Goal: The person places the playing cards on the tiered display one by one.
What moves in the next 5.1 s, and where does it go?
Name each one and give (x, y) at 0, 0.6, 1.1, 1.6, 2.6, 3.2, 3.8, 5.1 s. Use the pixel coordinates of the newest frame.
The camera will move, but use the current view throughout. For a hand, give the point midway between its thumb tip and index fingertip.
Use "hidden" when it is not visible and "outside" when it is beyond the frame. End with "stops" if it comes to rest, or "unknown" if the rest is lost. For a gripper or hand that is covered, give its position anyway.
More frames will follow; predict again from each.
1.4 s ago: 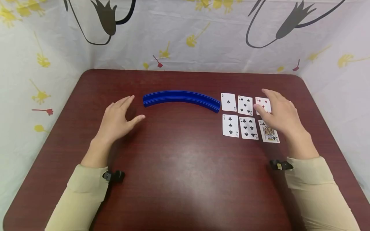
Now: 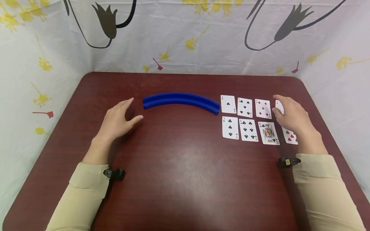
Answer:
right hand: (278, 101) (281, 104) (283, 105) (284, 106) (288, 107) (288, 106) (287, 106) (296, 102)

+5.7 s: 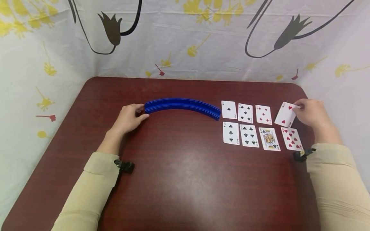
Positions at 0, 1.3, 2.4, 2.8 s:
two of hearts playing card: (286, 115) (281, 103) (262, 92) (252, 88)
right hand: (299, 106) (296, 96) (276, 85) (265, 80)

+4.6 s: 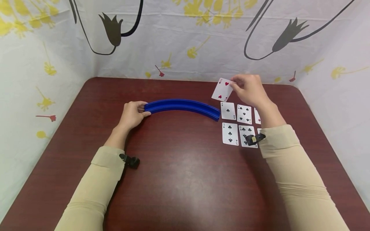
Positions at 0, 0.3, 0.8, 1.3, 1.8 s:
two of hearts playing card: (223, 90) (217, 90) (211, 91) (202, 91) (196, 91)
right hand: (233, 82) (228, 82) (220, 83) (211, 83) (204, 83)

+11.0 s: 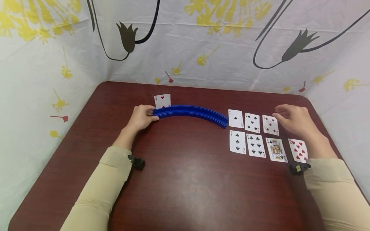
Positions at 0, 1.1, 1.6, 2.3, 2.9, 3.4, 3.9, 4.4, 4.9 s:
eight of hearts playing card: (299, 151) (299, 151) (299, 151) (299, 151) (301, 148) (301, 147) (300, 146) (300, 145) (302, 139)
right hand: (279, 112) (286, 126) (288, 133) (299, 142) (302, 144) (304, 145) (304, 147) (306, 145) (310, 135)

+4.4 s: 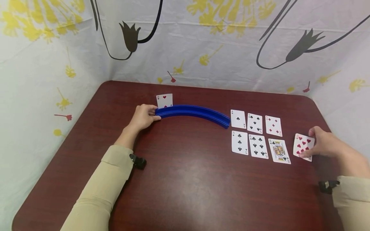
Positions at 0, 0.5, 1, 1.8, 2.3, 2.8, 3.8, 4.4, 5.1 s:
eight of hearts playing card: (304, 147) (306, 141) (305, 133) (298, 123) (291, 119) (282, 114) (268, 106) (258, 103) (245, 101)
right hand: (310, 146) (313, 136) (317, 127) (312, 118) (304, 113) (295, 108) (279, 100) (268, 98) (253, 95)

